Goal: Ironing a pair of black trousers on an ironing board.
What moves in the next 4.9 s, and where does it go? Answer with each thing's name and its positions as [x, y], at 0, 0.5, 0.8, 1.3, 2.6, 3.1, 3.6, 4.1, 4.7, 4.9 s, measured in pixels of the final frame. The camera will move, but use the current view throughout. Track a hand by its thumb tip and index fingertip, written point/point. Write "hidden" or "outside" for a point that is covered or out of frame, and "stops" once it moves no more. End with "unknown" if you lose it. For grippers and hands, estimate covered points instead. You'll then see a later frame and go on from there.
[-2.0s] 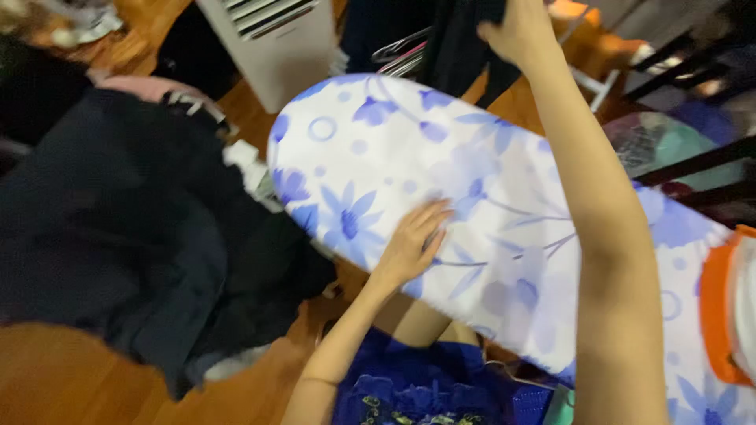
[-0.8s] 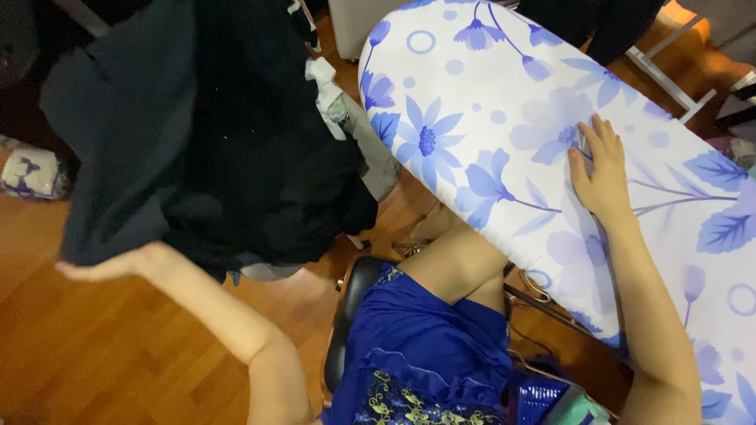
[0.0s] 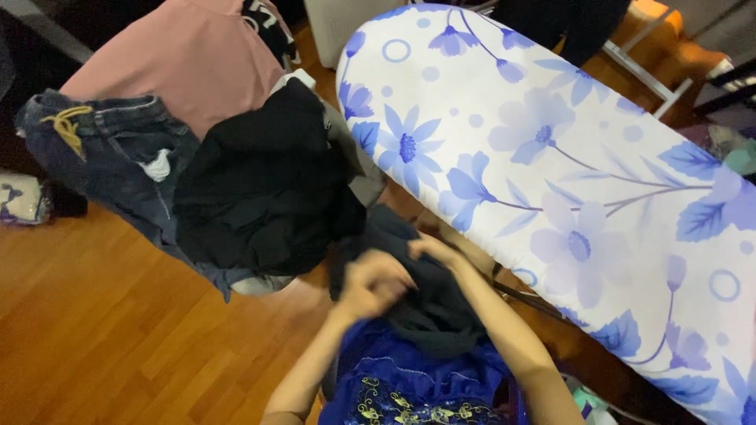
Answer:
black pleated trousers: [413, 289] [511, 312] [555, 328] [675, 343] outside [599, 247] [711, 255] [652, 257] [570, 244] [579, 250]
left hand: [409, 286]/[408, 285] [324, 197]/[312, 190] [466, 256]/[448, 215] [533, 287]/[519, 275] [524, 102]/[556, 91] [550, 86]/[551, 53] [476, 143]/[470, 140] [552, 153]/[549, 108] [560, 133]/[568, 93] [560, 131]/[570, 92]
right hand: [411, 250]/[408, 231] [689, 366]/[680, 360] [708, 381]/[691, 358] [720, 368]/[740, 358] outside [721, 198]/outside [699, 358]/[683, 358] [671, 329]/[690, 351] [587, 396]/[583, 391] outside

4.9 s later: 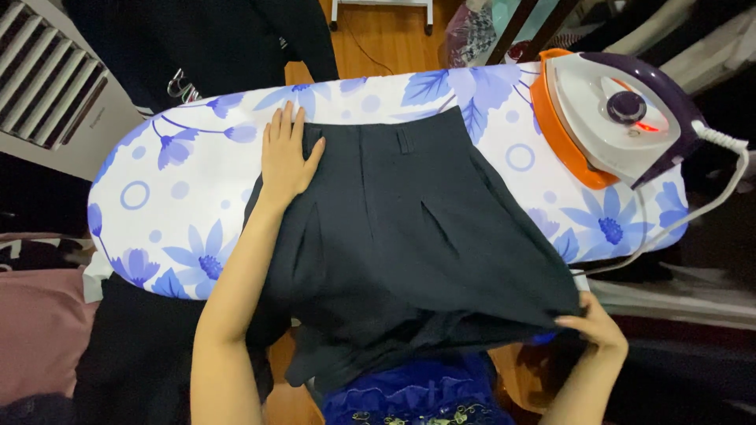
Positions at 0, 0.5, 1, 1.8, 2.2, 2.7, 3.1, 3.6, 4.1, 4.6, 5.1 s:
black pleated trousers: [390, 242] [381, 244] [390, 244] [381, 248] [374, 254] [384, 248] [374, 247] [386, 243] [385, 247] stops
white and purple steam iron: [620, 116] [620, 116] [626, 111] [453, 184] [461, 190] [459, 183] [460, 191] [459, 148] [470, 141] [473, 162] [465, 173]
left hand: [323, 141]/[301, 107] [315, 138]/[297, 109] [290, 130]/[281, 144] [283, 133]/[276, 144] [282, 133]/[275, 145] [280, 131]/[275, 141] [276, 129]/[272, 140] stops
right hand: [561, 322]/[566, 296] [593, 243]/[584, 245] [653, 29]/[671, 63] [441, 152]/[456, 168] [442, 176]/[469, 184] [453, 149]/[469, 168] [446, 168]/[469, 182] [452, 108]/[468, 130] [475, 91]/[486, 116] [473, 117]/[485, 143] [454, 138]/[471, 159]

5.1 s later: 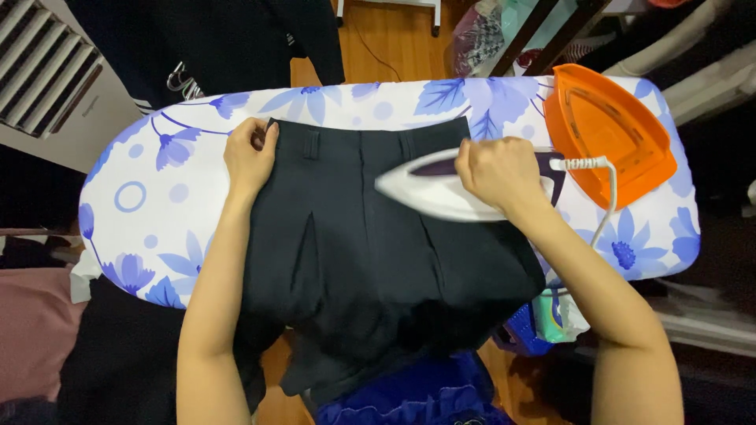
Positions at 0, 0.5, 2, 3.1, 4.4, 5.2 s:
black pleated trousers: [380, 250] [383, 249] [380, 262] [368, 257] stops
white and purple steam iron: [472, 183] [492, 154] [326, 201] [245, 197] [279, 170] [258, 201]
left hand: [274, 126]/[270, 137] [274, 127]/[270, 137] [255, 309]/[258, 315] [262, 342]/[256, 362] [231, 320]/[242, 330] [231, 329]/[235, 330]
right hand: [464, 147]/[480, 170] [500, 101]/[508, 130] [286, 165]/[316, 178] [185, 199]/[217, 193] [230, 151]/[264, 156] [211, 206]/[243, 197]

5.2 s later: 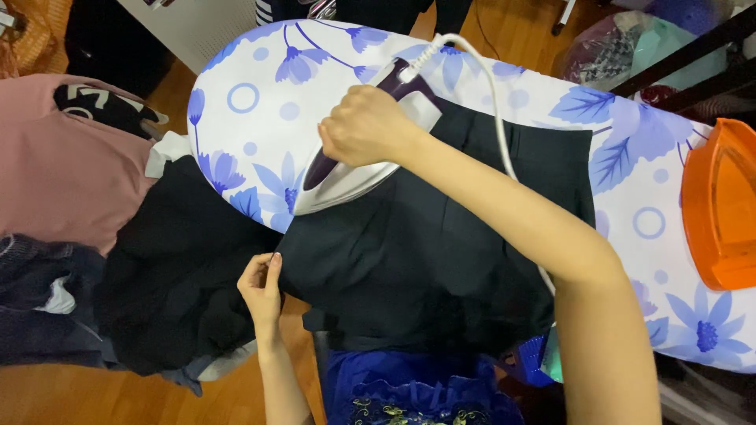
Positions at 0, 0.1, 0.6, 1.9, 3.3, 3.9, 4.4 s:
white and purple steam iron: [366, 144] [362, 148] [351, 163] [503, 69] [423, 53] [491, 97] [421, 100]
left hand: [281, 256]/[283, 258] [279, 255]/[281, 259] [273, 256]/[281, 262] [370, 218]/[346, 163] [319, 161]/[284, 127] [305, 157]/[279, 126] [291, 57]/[283, 43]
right hand: [322, 133]/[351, 135] [325, 145]/[353, 144] [316, 170]/[340, 162] outside/[545, 10] outside/[425, 10] [497, 38]/[516, 65] [416, 64]/[425, 55]

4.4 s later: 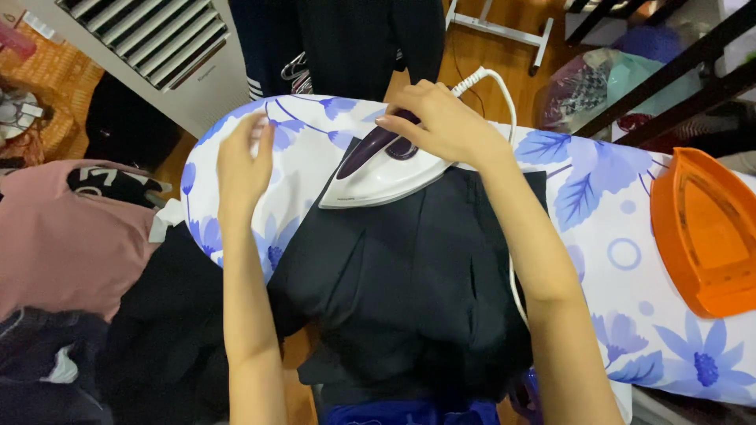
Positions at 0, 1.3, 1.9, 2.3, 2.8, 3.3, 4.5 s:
white and purple steam iron: [390, 159] [390, 160] [391, 159] [385, 158] [390, 151] [395, 81] [380, 165]
left hand: [273, 130]/[267, 118] [294, 111]/[301, 105] [290, 111]/[298, 106] [248, 110]/[249, 94] [239, 108]/[238, 92] [238, 110]/[238, 91] [228, 111]/[226, 94]
right hand: [380, 130]/[391, 120] [395, 167]/[402, 121] [377, 123]/[397, 126] [375, 120]/[392, 125] [377, 104]/[399, 111] [394, 31]/[410, 57] [366, 136]/[388, 138]

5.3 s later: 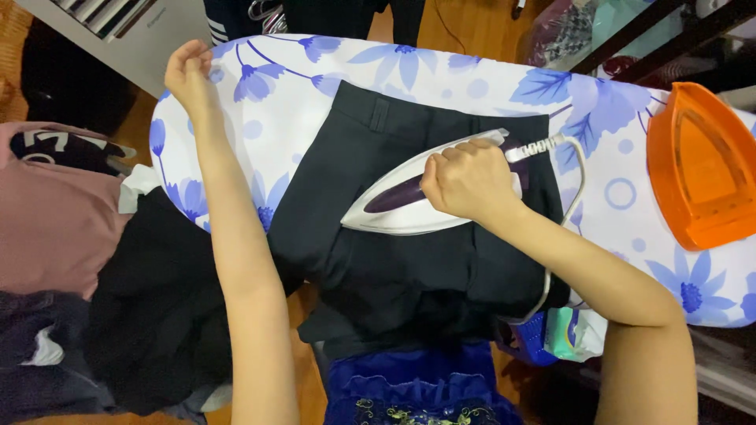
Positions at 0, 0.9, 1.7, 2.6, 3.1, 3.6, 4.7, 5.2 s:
white and purple steam iron: [437, 189] [503, 160] [515, 114] [490, 135] [468, 90] hidden outside [722, 179]
left hand: [197, 60]/[196, 39] [196, 63]/[197, 43] [192, 61]/[195, 41] [196, 61]/[197, 41] [182, 55]/[184, 41] [175, 67]/[173, 44] [398, 141]/[406, 106] [445, 142]/[456, 120]
right hand: [434, 160]/[450, 175] [527, 119]/[545, 144] [542, 61]/[552, 89] [508, 82]/[527, 106] [486, 20]/[496, 56] unknown

